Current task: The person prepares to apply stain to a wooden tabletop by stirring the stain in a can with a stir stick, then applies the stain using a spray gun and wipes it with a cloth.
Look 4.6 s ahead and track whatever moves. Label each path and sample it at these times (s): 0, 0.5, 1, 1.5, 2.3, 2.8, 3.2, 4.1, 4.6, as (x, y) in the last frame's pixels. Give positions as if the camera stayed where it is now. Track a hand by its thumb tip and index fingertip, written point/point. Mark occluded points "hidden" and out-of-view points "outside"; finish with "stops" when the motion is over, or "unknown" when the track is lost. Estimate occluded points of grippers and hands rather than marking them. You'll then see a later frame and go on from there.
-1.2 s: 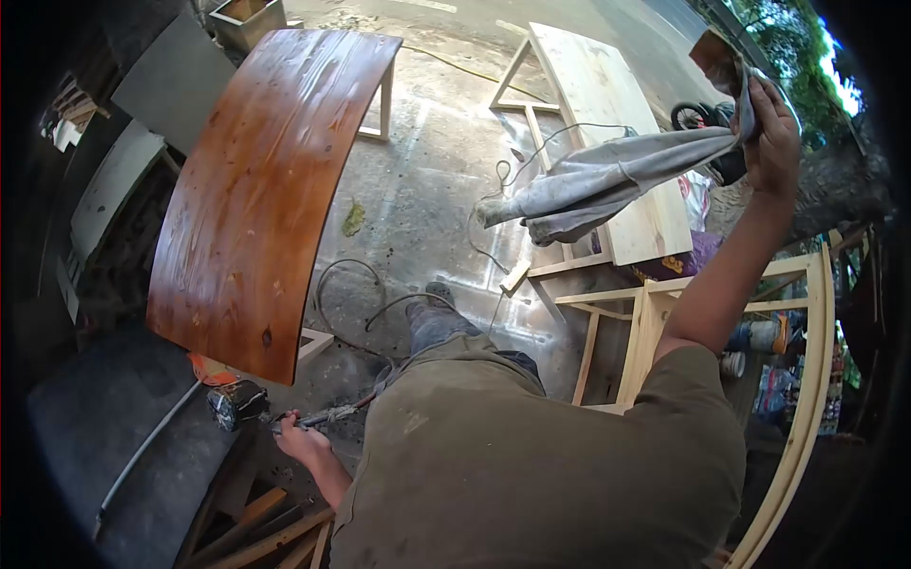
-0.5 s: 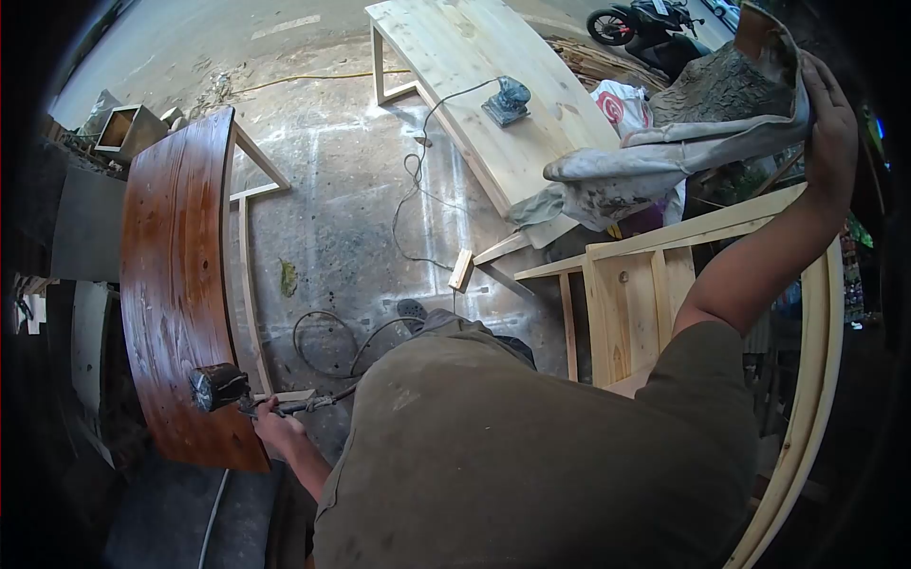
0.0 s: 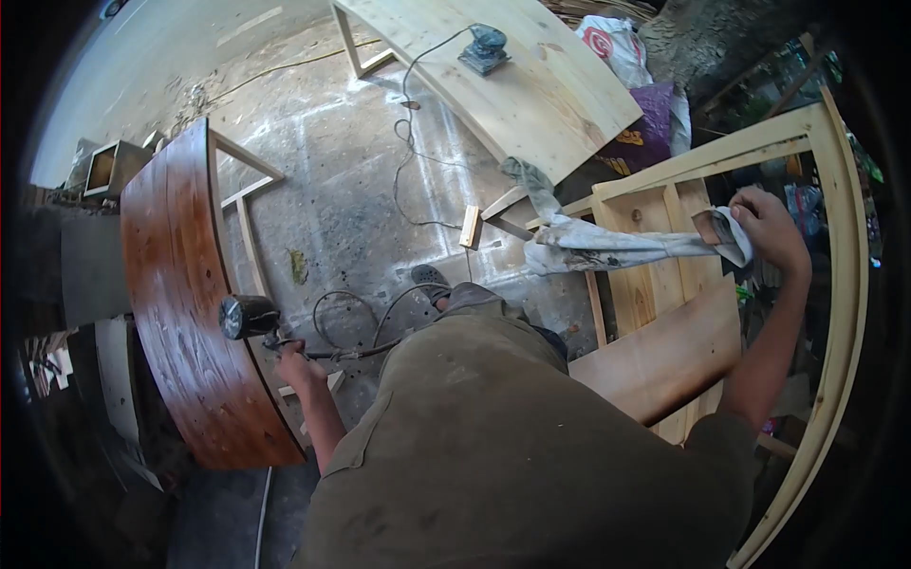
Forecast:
spray gun with black cup: (258, 324) (251, 328) (238, 361) (235, 389) (225, 398) (240, 388) (240, 397) (229, 399) (225, 388)
grey cloth with brown sandpaper piece: (626, 245) (655, 291) (424, 304) (237, 318) (257, 385) (292, 353) (293, 389) (286, 409) (290, 399)
left hand: (296, 342)/(289, 340) (288, 348)/(275, 341) (279, 385)/(263, 374) (277, 407)/(259, 398) (268, 409)/(259, 409) (293, 407)/(269, 412) (290, 442)/(265, 435) (268, 435)/(258, 414) (245, 408)/(262, 398)
right hand: (742, 210)/(744, 214) (717, 230)/(703, 228) (436, 314)/(455, 293) (251, 294)/(241, 308) (263, 398)/(248, 389) (338, 396)/(304, 390) (318, 426)/(283, 413) (290, 431)/(272, 427) (301, 429)/(280, 416)

